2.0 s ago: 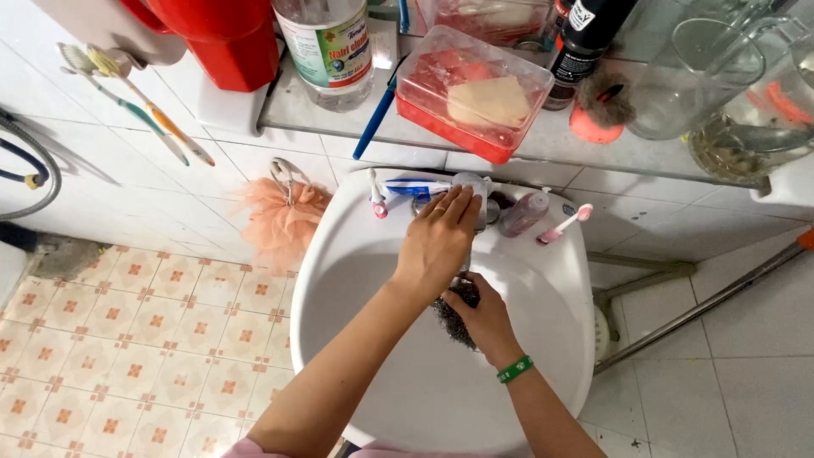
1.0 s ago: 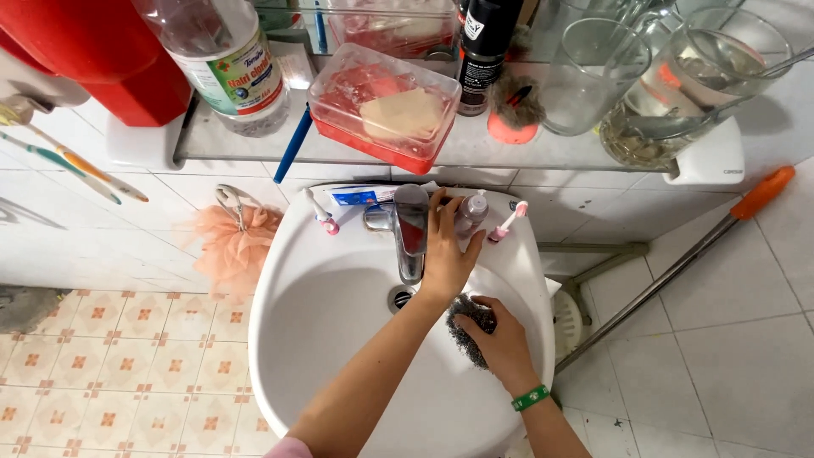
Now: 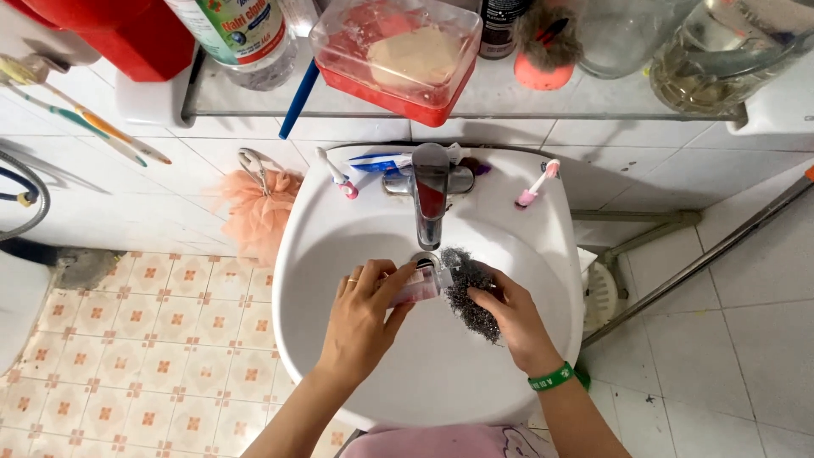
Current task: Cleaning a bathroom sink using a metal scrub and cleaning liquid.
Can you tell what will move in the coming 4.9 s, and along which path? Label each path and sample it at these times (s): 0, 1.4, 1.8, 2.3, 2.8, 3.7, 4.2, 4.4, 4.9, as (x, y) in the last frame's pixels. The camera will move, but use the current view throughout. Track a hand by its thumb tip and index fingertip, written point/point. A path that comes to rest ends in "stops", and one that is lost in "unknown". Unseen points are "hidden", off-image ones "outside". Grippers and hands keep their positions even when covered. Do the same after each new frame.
steel wool scrubber: (471, 293) (446, 305) (445, 309) (441, 310) (440, 313) (437, 310) (435, 308) (430, 297) (385, 324)
small pink liquid bottle: (415, 284) (405, 278) (406, 280) (407, 281) (414, 286) (404, 287) (390, 293) (375, 292) (340, 268)
left hand: (408, 304)/(411, 264) (384, 286)/(398, 264) (382, 285)/(398, 266) (374, 291)/(398, 266) (387, 298)/(409, 275) (379, 291)/(398, 271) (387, 306)/(383, 274) (384, 314)/(369, 283) (355, 284)/(336, 261)
right hand: (474, 290)/(469, 269) (449, 302)/(439, 276) (447, 304)/(434, 278) (444, 306)/(429, 277) (439, 306)/(428, 279) (437, 307)/(426, 279) (438, 303)/(428, 277) (431, 313)/(432, 276) (395, 344)/(383, 328)

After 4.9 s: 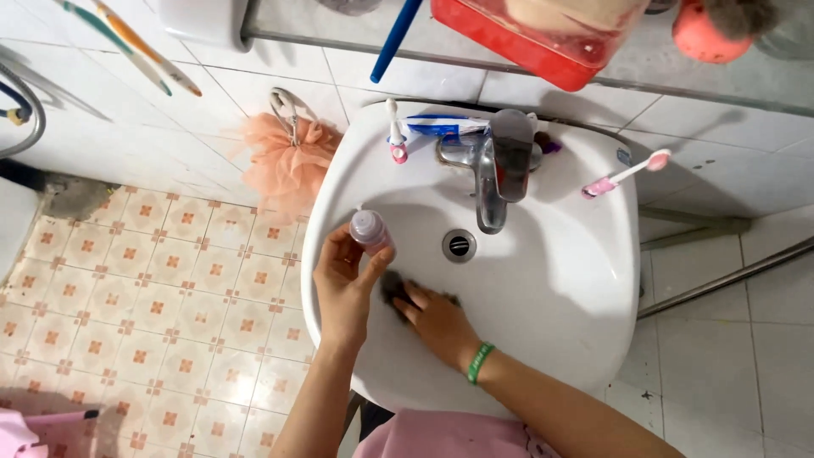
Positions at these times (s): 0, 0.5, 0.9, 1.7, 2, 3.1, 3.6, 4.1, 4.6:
steel wool scrubber: (402, 296) (426, 309) (393, 325) (513, 248) (433, 260) (414, 263) (425, 294) (444, 314) (412, 319)
small pink liquid bottle: (371, 234) (363, 228) (371, 226) (387, 226) (393, 226) (393, 234) (403, 231) (488, 234) (557, 45)
left hand: (387, 253)/(366, 226) (385, 248)/(363, 222) (392, 248)/(370, 222) (405, 249)/(385, 224) (410, 249)/(391, 223) (407, 256)/(388, 230) (416, 255)/(397, 229) (498, 269)/(470, 218) (558, 126)/(508, 59)
right hand: (412, 319)/(399, 300) (446, 333)/(423, 312) (419, 339)/(396, 318) (490, 272)/(475, 247) (419, 284)/(405, 264) (385, 290)/(376, 263) (393, 324)/(392, 280) (407, 344)/(414, 295) (425, 339)/(414, 316)

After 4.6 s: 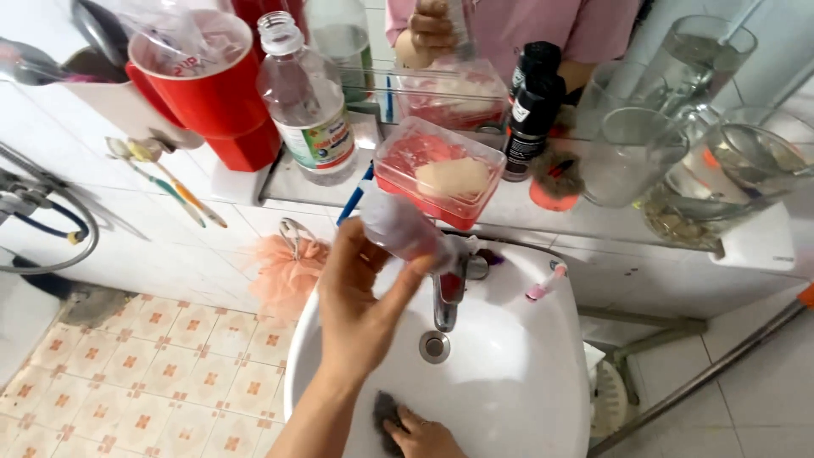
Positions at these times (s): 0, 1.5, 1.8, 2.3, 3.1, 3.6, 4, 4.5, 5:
steel wool scrubber: (388, 421) (456, 347) (357, 410) (380, 397) (448, 367) (466, 365) (431, 409) hidden hidden
small pink liquid bottle: (407, 232) (258, 154) stops
white toothbrush with pink and blue handle: (358, 255) (358, 255) (356, 252) (341, 274) (533, 152) (547, 147) (548, 133) (541, 143) (541, 143)
left hand: (426, 265)/(396, 231) (265, 246)/(241, 251) (364, 265)/(341, 243) (359, 275)/(355, 266) (519, 193)/(509, 182) (525, 194)/(515, 190) (534, 198)/(512, 186) (588, 280)/(582, 243) (545, 325)/(537, 290)
right hand: (399, 443)/(390, 419) (460, 378)/(453, 350) (379, 441)/(360, 407) (397, 431)/(382, 402) (451, 394)/(440, 364) (468, 401)/(461, 371) (440, 430)/(423, 393) (435, 396)/(438, 370) (434, 388)/(432, 364)

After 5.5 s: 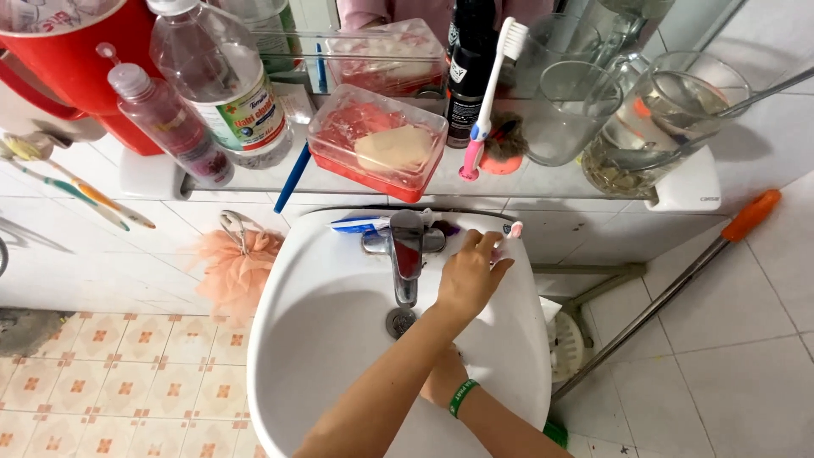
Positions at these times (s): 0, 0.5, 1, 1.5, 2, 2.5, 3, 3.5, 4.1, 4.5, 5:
steel wool scrubber: hidden (428, 361) (418, 362) (422, 348) (438, 342) (437, 343) (335, 385) (442, 324) (392, 289) (404, 282) (412, 278)
toothbrush with pink bristles and pale pink handle: (506, 242) (549, 240) (528, 110) (555, 115) (558, 104) (552, 87) (548, 147) stops
left hand: (510, 265)/(496, 236) (563, 246)/(569, 233) (546, 146)/(528, 147) (562, 147)/(540, 141) (561, 142)/(538, 141) (554, 150)/(528, 119) (311, 332)/(316, 327) (303, 347)/(307, 343) (288, 350)/(300, 346) stops
right hand: (407, 363)/(412, 352) (422, 387)/(413, 354) (422, 408)/(416, 365) (422, 381)/(419, 338) (436, 374)/(427, 339) (436, 375)/(428, 337) (339, 419)/(328, 372) (425, 356)/(435, 321) (387, 323)/(384, 293) (411, 321)/(404, 287) (419, 309)/(408, 270)

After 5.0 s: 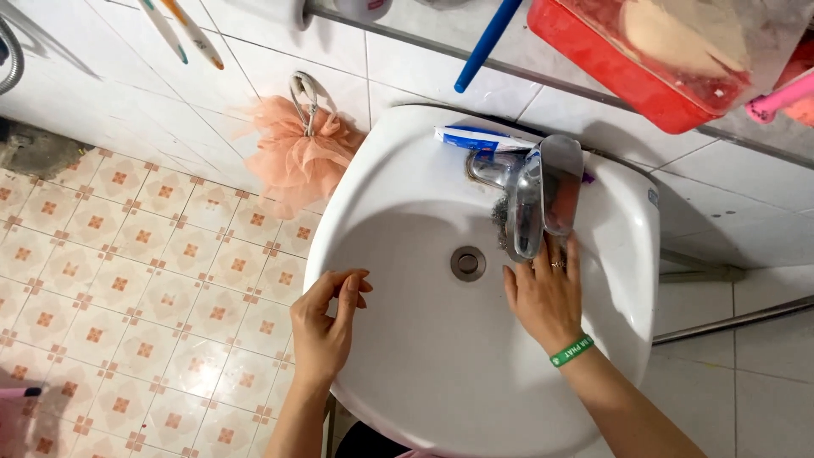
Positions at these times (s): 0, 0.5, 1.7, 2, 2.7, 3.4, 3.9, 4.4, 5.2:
steel wool scrubber: (507, 229) (499, 215) (546, 238) (556, 279) (529, 221) (526, 220) (533, 226) (623, 263) (571, 169)
left hand: (355, 276)/(365, 274) (356, 282)/(367, 277) (491, 250)/(505, 217) (494, 252)/(508, 228) (510, 246)/(516, 205) (519, 233)/(517, 186) (516, 222)/(513, 183) (527, 255)/(536, 214) (526, 230)/(558, 188)
right hand: (502, 266)/(508, 219) (516, 256)/(503, 217) (544, 255)/(547, 219) (563, 290)/(575, 244) (550, 247)/(520, 212) (554, 256)/(522, 215) (555, 239)/(529, 196) (642, 284)/(653, 239) (607, 197)/(582, 159)

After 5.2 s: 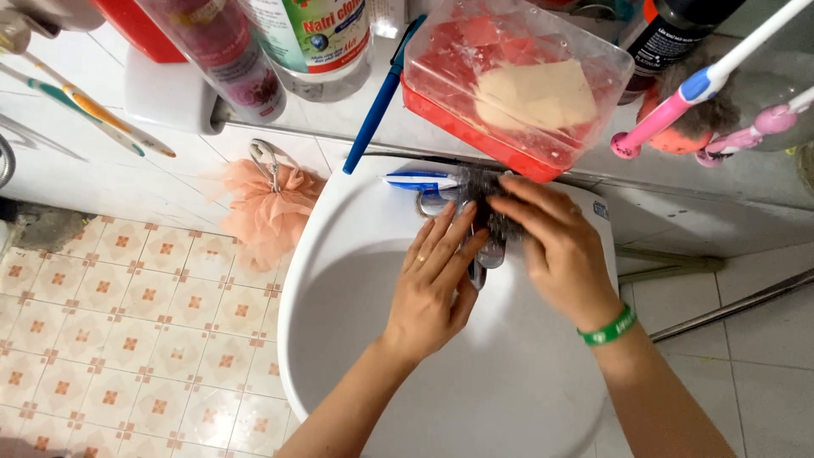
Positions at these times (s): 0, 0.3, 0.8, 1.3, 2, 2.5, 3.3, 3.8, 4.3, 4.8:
steel wool scrubber: (492, 206) (496, 259) (503, 272) (502, 257) (510, 215) (530, 224) (529, 228) (537, 221) (525, 224) (541, 246)
blue and white toothpaste tube: (424, 181) (424, 181) (424, 181) (424, 181) (424, 181) (424, 181) (418, 193) (394, 218) (401, 251) (422, 291)
left hand: (459, 268)/(476, 229) (456, 274)/(471, 227) (461, 291)/(472, 242) (471, 286)/(477, 234) (487, 220)/(488, 179) (507, 217)/(514, 181) (412, 201)/(414, 185) (390, 236)/(382, 220) (400, 268)/(395, 249) (413, 302)/(413, 283)
right hand: (530, 227)/(498, 197) (529, 278)/(491, 251) (532, 289)/(490, 267) (534, 286)/(494, 256) (537, 231)/(505, 195) (540, 235)/(524, 200) (538, 259)/(533, 216) (534, 268)/(530, 230) (530, 259)/(523, 227) (551, 285)/(540, 250)

